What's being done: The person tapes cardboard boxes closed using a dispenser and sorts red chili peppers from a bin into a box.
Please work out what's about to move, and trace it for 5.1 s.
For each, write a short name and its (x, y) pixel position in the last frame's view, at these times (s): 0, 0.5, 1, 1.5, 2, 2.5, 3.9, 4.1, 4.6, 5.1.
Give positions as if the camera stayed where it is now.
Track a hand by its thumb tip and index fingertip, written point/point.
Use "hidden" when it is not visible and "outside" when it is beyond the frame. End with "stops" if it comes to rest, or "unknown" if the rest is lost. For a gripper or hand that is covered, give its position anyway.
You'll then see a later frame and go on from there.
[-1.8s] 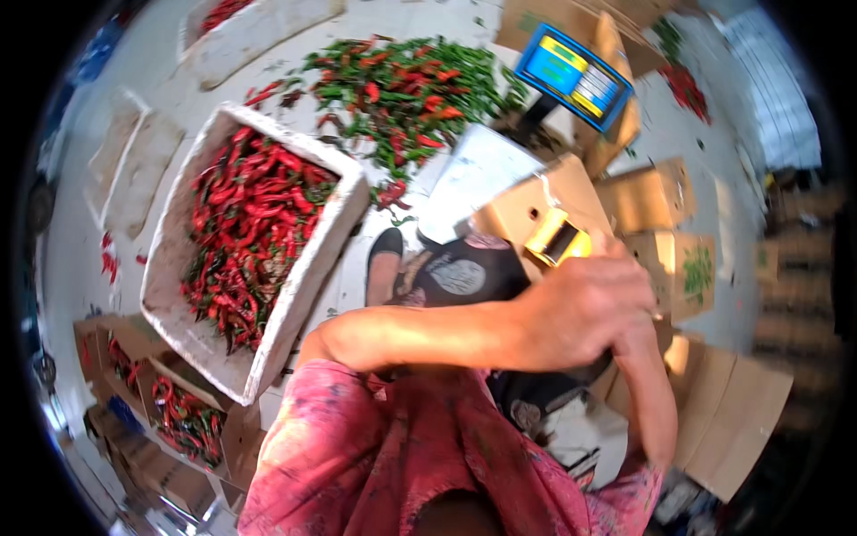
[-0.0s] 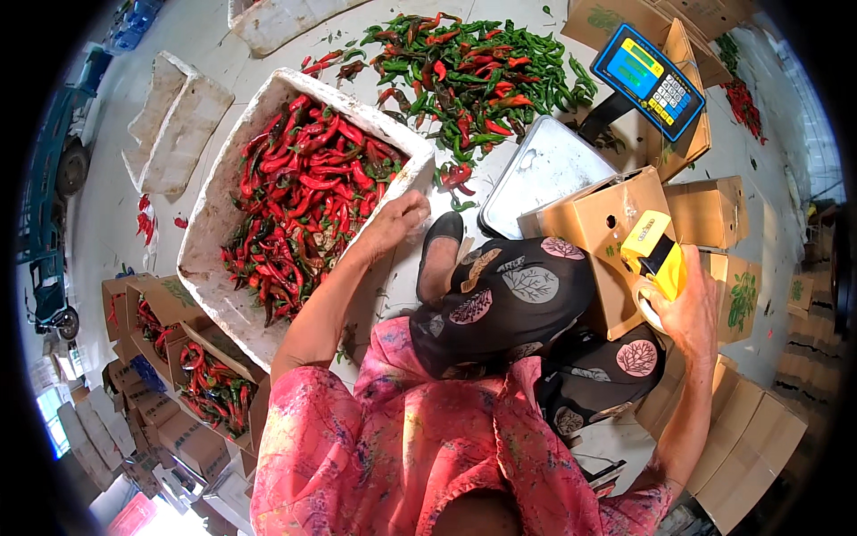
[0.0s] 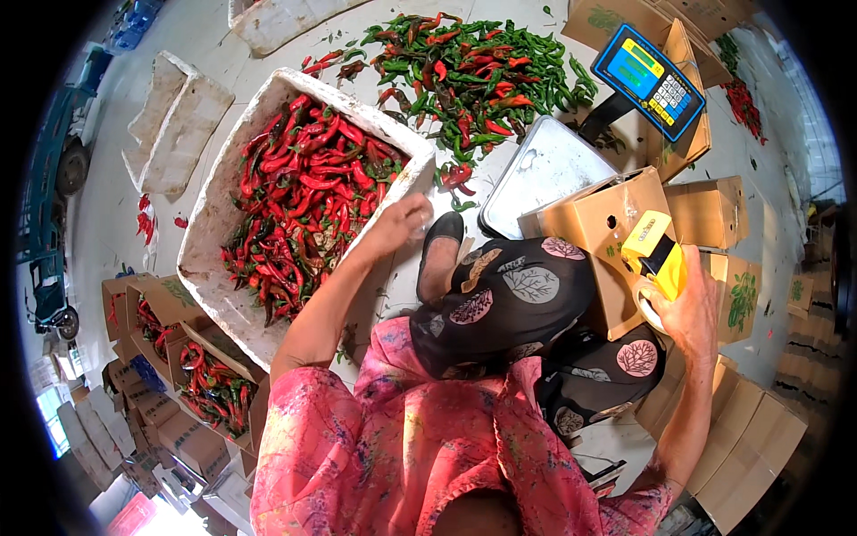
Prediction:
yellow tape dispenser: (655, 261) (655, 257) (647, 251) (646, 248) (642, 249) (642, 249) (638, 251) (632, 245) (649, 258) (686, 282)
left hand: (432, 222)/(432, 224) (423, 214)/(425, 215) (401, 175)/(404, 175) (413, 207)/(411, 188) (407, 194)/(385, 166) (390, 178)/(364, 160) (418, 241)/(418, 236) (419, 245)/(419, 234) (434, 228)/(439, 219) (672, 224)/(658, 226)
right hand: (652, 289)/(680, 258) (657, 286)/(680, 253) (655, 284)/(675, 246) (652, 279)/(675, 244) (649, 282)/(671, 241) (649, 287)/(674, 247) (649, 285)/(664, 236) (651, 278)/(662, 232) (652, 290)/(673, 242) (663, 304)/(706, 272)

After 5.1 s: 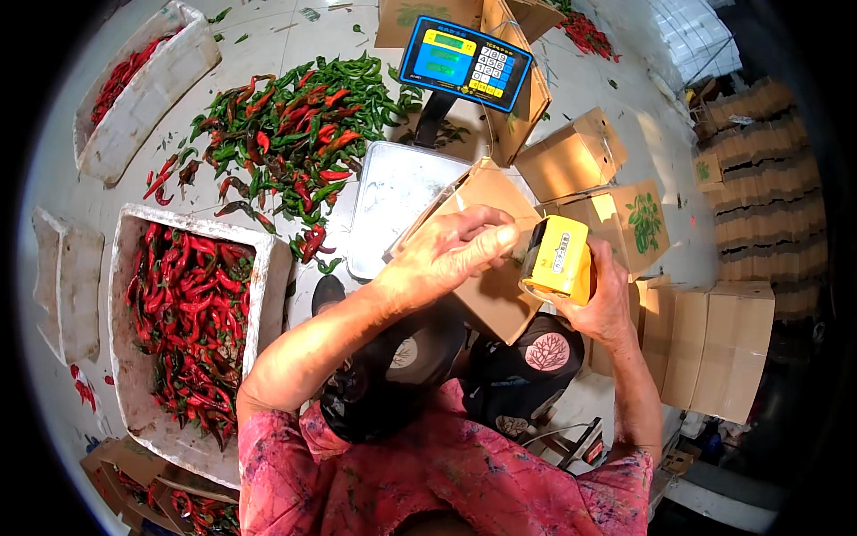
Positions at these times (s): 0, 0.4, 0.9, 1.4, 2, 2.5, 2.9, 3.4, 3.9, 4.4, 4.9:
yellow tape dispenser: (557, 261) (588, 264) (590, 266) (591, 268) (564, 269) (557, 262) (573, 296) (522, 237) (567, 253) (554, 271) (526, 279)
cardboard box with green vegetable print: (479, 248) (479, 248) (479, 248) (476, 242) (426, 245) (450, 241) (469, 284) (405, 233) (452, 231) (474, 232) (456, 234)
left hand: (504, 228)/(501, 224) (427, 153)/(437, 153) (481, 228)/(466, 153) (454, 159)/(450, 152) (384, 166)/(402, 177) (448, 150)/(440, 152) (482, 218)/(481, 211) (388, 160)/(372, 138) (476, 172)/(465, 142) (546, 243)/(532, 252) (448, 224)/(434, 234)
right hand: (542, 292)/(577, 242) (572, 291)/(602, 252) (572, 292)/(603, 257) (576, 290)/(607, 258) (564, 272)/(546, 253) (560, 266)/(546, 254) (570, 291)/(576, 280) (522, 233)/(529, 228) (545, 266)/(574, 246) (539, 290)/(569, 266) (529, 303)/(550, 273)

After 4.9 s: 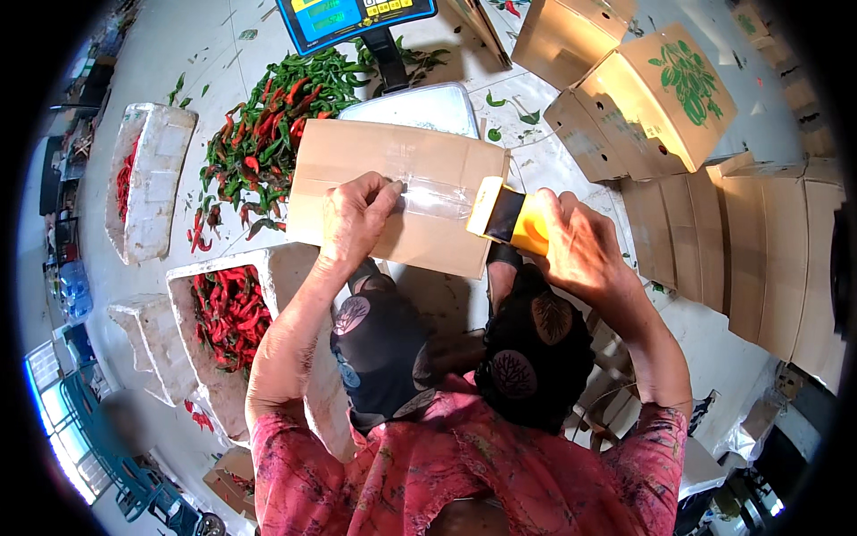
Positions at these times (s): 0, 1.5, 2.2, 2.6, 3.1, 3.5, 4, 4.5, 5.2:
yellow tape dispenser: (512, 218) (554, 241) (528, 237) (524, 221) (557, 217) (535, 229) (554, 197) (524, 192) (491, 205)
cardboard box with green vegetable print: (396, 196) (408, 192) (416, 198) (411, 192) (381, 203) (396, 202) (412, 202) (427, 191) (433, 190)
left hand: (396, 184)/(390, 201) (455, 153)/(452, 124) (443, 152)/(444, 122) (442, 144)/(441, 116) (280, 205)/(295, 197) (314, 172)/(326, 169) (309, 224)/(333, 233) (325, 218)/(321, 210) (385, 189)/(390, 199)
right hand: (530, 249)/(543, 201) (558, 258)/(571, 230) (527, 242)/(533, 228) (526, 233)/(530, 212) (566, 224)/(544, 201) (553, 240)/(521, 194) (555, 208)/(542, 176) (512, 212)/(525, 177) (502, 230)/(517, 187)

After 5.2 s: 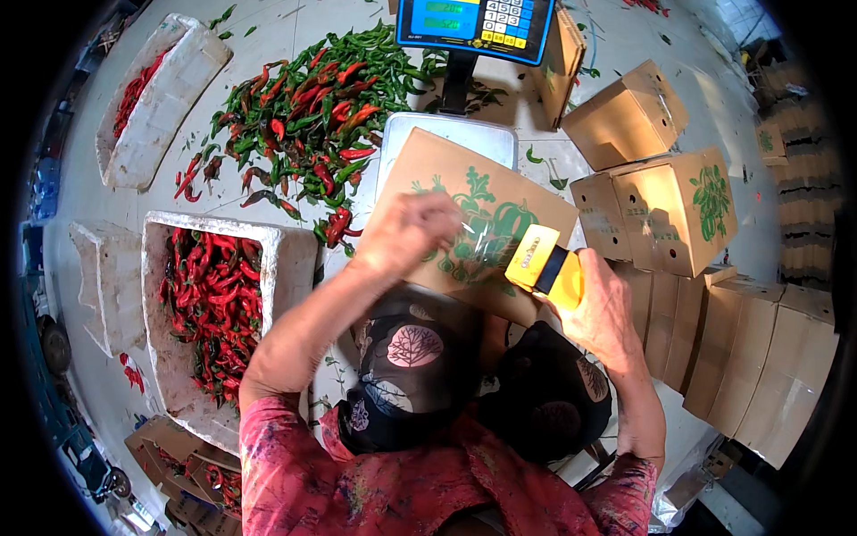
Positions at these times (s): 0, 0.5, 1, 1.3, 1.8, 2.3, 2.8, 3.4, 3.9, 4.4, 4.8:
yellow tape dispenser: (546, 268) (537, 246) (545, 241) (552, 237) (543, 239) (531, 240) (550, 257) (567, 287) (571, 301) (543, 227) (566, 249)
cardboard box with green vegetable print: (469, 225) (469, 225) (469, 225) (469, 225) (469, 226) (470, 227) (470, 225) (497, 233) (485, 241) (524, 228) (526, 235)
left hand: (458, 223)/(455, 232) (334, 162)/(331, 185) (339, 165)/(342, 185) (339, 167)/(344, 187) (400, 194)/(393, 199) (405, 180)/(405, 172) (440, 161)/(425, 121) (427, 153)/(414, 112) (408, 150)/(418, 164) (499, 119)/(485, 100) (536, 146)/(524, 121)
right hand: (549, 292)/(574, 261) (551, 276)/(570, 236) (549, 270)/(568, 227) (553, 275)/(571, 229) (546, 268)/(564, 227) (541, 269)/(560, 233) (573, 280)/(583, 251) (568, 300)/(582, 280) (579, 315)/(592, 289) (550, 262)/(581, 199) (584, 290)/(615, 221)

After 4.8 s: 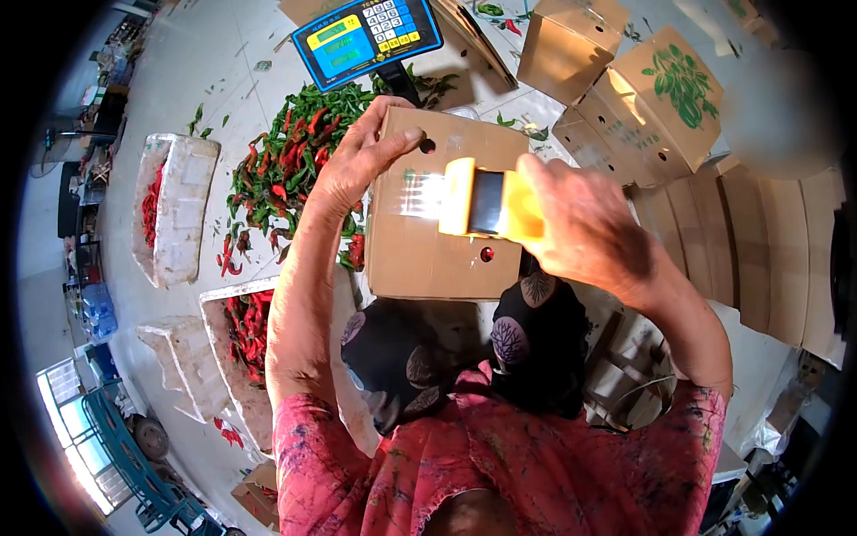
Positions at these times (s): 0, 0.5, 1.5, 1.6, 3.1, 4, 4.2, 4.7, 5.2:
yellow tape dispenser: (490, 204) (562, 227) (421, 186) (412, 186) (563, 233) (545, 225) (587, 263) (588, 253) (588, 253)
cardboard box with green vegetable print: (446, 208) (441, 205) (459, 206) (456, 207) (430, 216) (429, 223) (434, 219) (438, 224) (432, 191)
left hand: (418, 132)/(417, 112) (403, 134)/(400, 115) (354, 192)/(388, 189) (350, 193)/(383, 191) (348, 172)/(342, 161) (340, 175)/(354, 183) (332, 173)/(362, 175) (337, 191)/(360, 189) (317, 195)/(333, 180)
right hand: (536, 235)/(522, 157) (563, 245)/(574, 225) (464, 216)/(456, 176) (452, 213)/(445, 173) (569, 252)/(574, 226) (551, 240)/(552, 226) (578, 272)/(584, 252) (522, 167)/(499, 170) (518, 154)/(512, 139)

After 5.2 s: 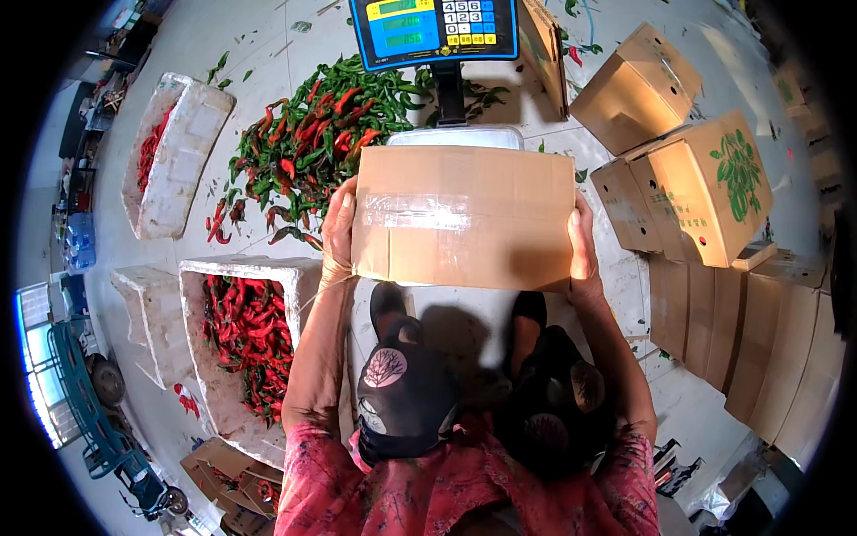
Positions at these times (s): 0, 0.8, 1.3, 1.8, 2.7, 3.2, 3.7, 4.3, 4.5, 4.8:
cardboard box with green vegetable print: (463, 217) (445, 219) (442, 219) (512, 202) (783, 206) (765, 175) stops
left hand: (337, 192)/(356, 177) (341, 186)/(362, 180) (351, 199)/(372, 200) (417, 168)/(438, 168) (717, 209)/(679, 153) (678, 245)/(675, 235) outside outside outside outside
right hand: (574, 209)/(564, 186) (542, 214)/(542, 188) (555, 234)/(521, 227) (639, 263)/(613, 257) (774, 268)/(813, 266) (784, 247)/(809, 229) (451, 524)/(436, 482) (337, 514)/(336, 481) (324, 510)/(317, 483) (306, 506)/(293, 479)

